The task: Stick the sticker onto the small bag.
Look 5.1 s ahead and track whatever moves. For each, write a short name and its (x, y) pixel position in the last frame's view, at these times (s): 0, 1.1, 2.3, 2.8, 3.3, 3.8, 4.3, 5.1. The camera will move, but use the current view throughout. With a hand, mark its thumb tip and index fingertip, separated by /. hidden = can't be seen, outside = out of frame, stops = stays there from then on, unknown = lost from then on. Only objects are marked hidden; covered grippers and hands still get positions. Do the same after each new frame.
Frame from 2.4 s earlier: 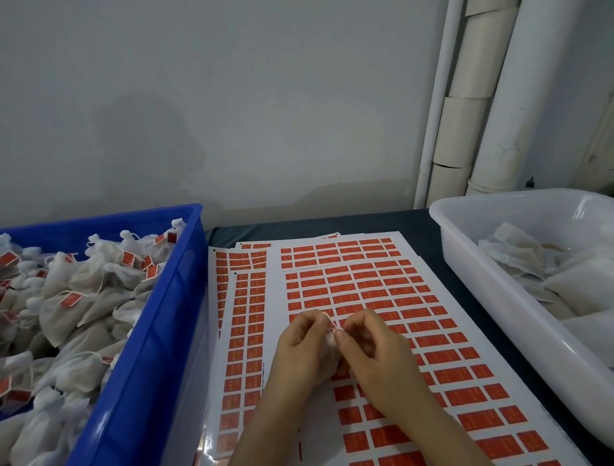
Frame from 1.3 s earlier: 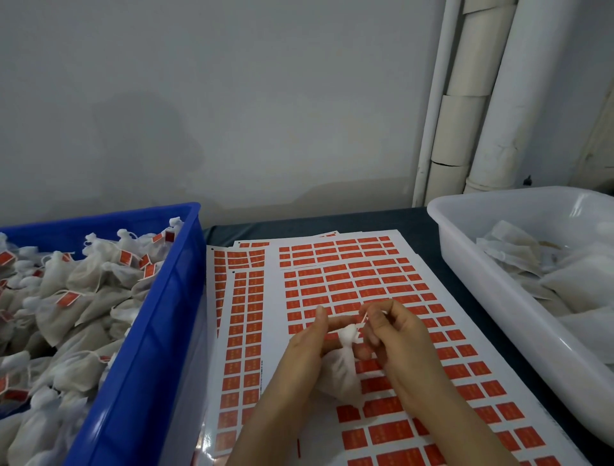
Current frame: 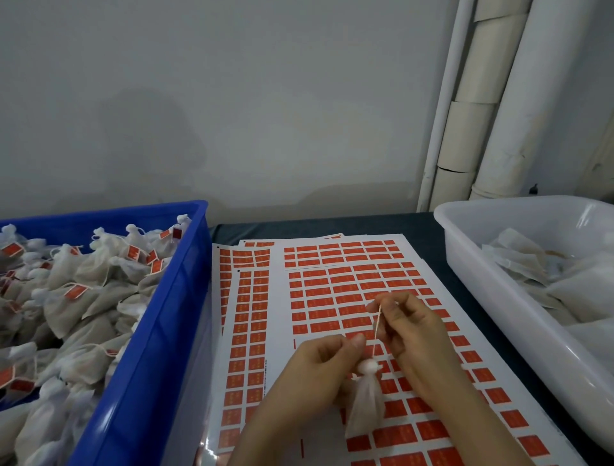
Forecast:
small white drawstring bag: (366, 399) (324, 402) (313, 368) stops
sheet of red stickers: (396, 353) (396, 353) (394, 338) (392, 329) (392, 330) (392, 329) (394, 330) (388, 335)
left hand: (359, 332)/(371, 356) (294, 326)/(287, 327) (288, 304)/(293, 307) (298, 304)/(304, 305) (298, 305)/(305, 309) (298, 305)/(303, 307) (297, 305)/(304, 307) (291, 304)/(293, 308)
right hand: (383, 301)/(368, 302) (313, 361)/(340, 300) (328, 315)/(330, 289) (301, 315)/(308, 301) (316, 312)/(315, 302) (306, 318)/(311, 298) (313, 312)/(313, 301) (351, 302)/(350, 303)

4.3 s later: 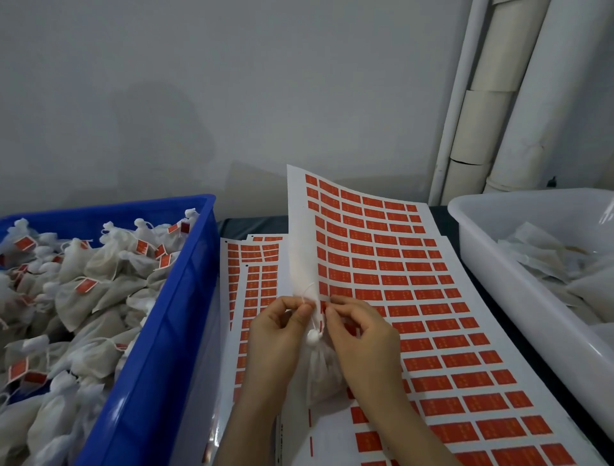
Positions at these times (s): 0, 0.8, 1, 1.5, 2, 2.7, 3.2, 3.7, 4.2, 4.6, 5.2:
small white drawstring bag: (322, 371) (324, 369) (323, 370) (338, 381) (346, 391) (342, 387) (341, 386) (341, 386) (337, 387) (336, 383) (333, 382)
small red sticker: hidden (349, 305) (378, 292) (372, 285) (362, 299) (342, 305) (345, 305) (347, 305) (339, 299) stops
sheet of red stickers: (408, 329) (402, 333) (404, 347) stops
left hand: (307, 301)/(313, 303) (300, 299)/(302, 304) (296, 299)/(295, 298) (317, 293)/(325, 294) (341, 301)/(355, 300) (336, 298)/(348, 291) (334, 297)/(350, 295) (325, 290)/(353, 291) (339, 304)/(339, 289) (341, 302)/(338, 294) (342, 306)/(334, 306)
right hand: (324, 308)/(323, 297) (362, 298)/(361, 299) (386, 287)/(379, 296) (366, 290)/(376, 282) (362, 293)/(365, 276) (341, 306)/(356, 270) (339, 304)/(353, 272) (342, 303)/(354, 277) (346, 299)/(346, 293) (348, 301)/(349, 298) (347, 298)/(349, 297)

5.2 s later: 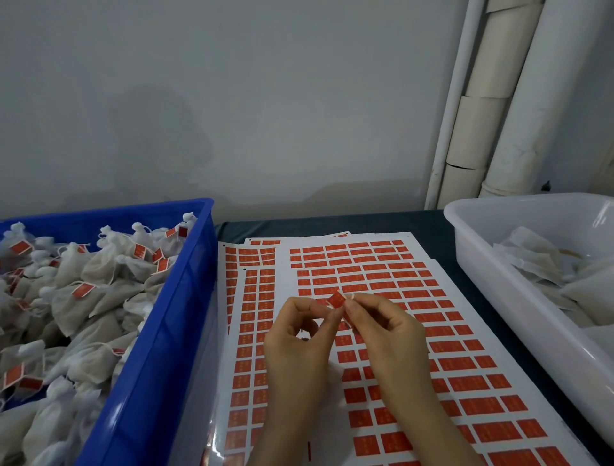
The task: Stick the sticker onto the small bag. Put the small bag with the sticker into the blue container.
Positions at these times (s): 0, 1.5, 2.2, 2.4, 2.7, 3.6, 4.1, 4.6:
small white drawstring bag: (331, 386) (331, 376) (330, 378) (330, 378) (329, 378) (325, 377) (323, 376) (314, 351)
small red sticker: (336, 300) (337, 301) (339, 301) (339, 301) (339, 301) (333, 314) (329, 303) (268, 307)
left hand: (340, 310)/(332, 310) (334, 308)/(336, 297) (335, 307)/(339, 306) (336, 307)/(342, 306) (334, 304)/(338, 300) (327, 318)/(333, 327) (320, 299)/(322, 297) (260, 304)/(257, 302)
right hand: (344, 302)/(346, 301) (343, 304)/(361, 274) (347, 304)/(366, 279) (347, 304)/(360, 284) (345, 303)/(351, 283) (336, 312)/(336, 322) (338, 306)/(330, 291) (314, 330)/(313, 336)

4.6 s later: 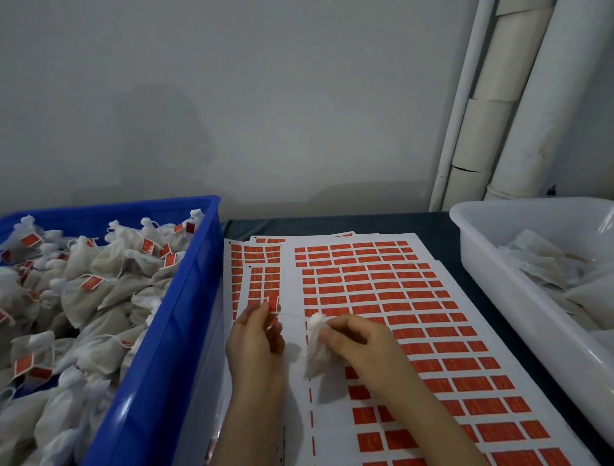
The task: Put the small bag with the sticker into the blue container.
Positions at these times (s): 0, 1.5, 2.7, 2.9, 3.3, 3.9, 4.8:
small white drawstring bag: hidden outside outside outside outside (378, 348) (363, 358)
left hand: (266, 300)/(262, 298) (252, 293)/(242, 264) (346, 352)/(330, 319) (346, 351)/(330, 318) (362, 351)/(338, 318) (381, 319)/(377, 318) (384, 327)/(381, 318)
right hand: (320, 328)/(319, 333) (350, 307)/(337, 307) outside outside outside (383, 311)/(382, 311) (390, 324)/(387, 325)

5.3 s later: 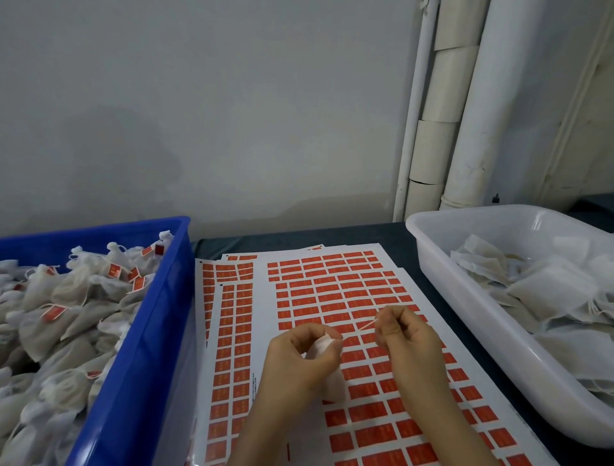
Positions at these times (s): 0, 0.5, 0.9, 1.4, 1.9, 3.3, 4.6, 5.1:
small white drawstring bag: (329, 369) (329, 368) (332, 364) (319, 358) (316, 348) (328, 354) (313, 344) (337, 371)
left hand: (344, 339)/(341, 341) (352, 347)/(352, 347) (348, 349)/(347, 327) (330, 349)/(338, 355) (310, 326)/(317, 354) (315, 334)/(307, 332) (304, 319)/(317, 313) (339, 341)/(344, 353)
right hand: (385, 311)/(371, 316) (377, 318)/(364, 332) (386, 309)/(376, 327) (337, 337)/(338, 334) (322, 352)/(322, 350) (321, 365)/(328, 363) (317, 347)/(317, 351) (340, 344)/(338, 338)

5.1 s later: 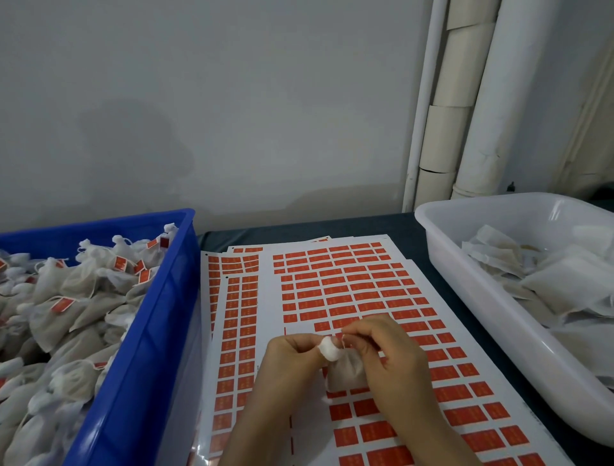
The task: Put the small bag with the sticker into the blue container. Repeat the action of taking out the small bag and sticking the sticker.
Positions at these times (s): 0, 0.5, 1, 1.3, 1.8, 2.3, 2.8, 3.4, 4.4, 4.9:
small white drawstring bag: (342, 365) (337, 365) (330, 363) (338, 383) (352, 374) (351, 381) (355, 387) (353, 399) (316, 399) (322, 403)
left hand: (344, 335)/(349, 347) (339, 333)/(349, 342) (324, 318)/(332, 323) (341, 332)/(358, 342) (373, 358)/(352, 327) (376, 371)/(357, 342) (367, 345)/(373, 349) (360, 346)/(370, 343) (295, 328)/(294, 330) (297, 335)/(292, 334)
right hand: (345, 338)/(342, 332) (330, 343)/(328, 328) (333, 339)/(341, 342) (351, 329)/(332, 320) (367, 319)/(347, 325) (383, 316)/(380, 321) (396, 305)/(390, 313) (360, 319)/(350, 322) (323, 370)/(341, 316) (335, 370)/(349, 315)

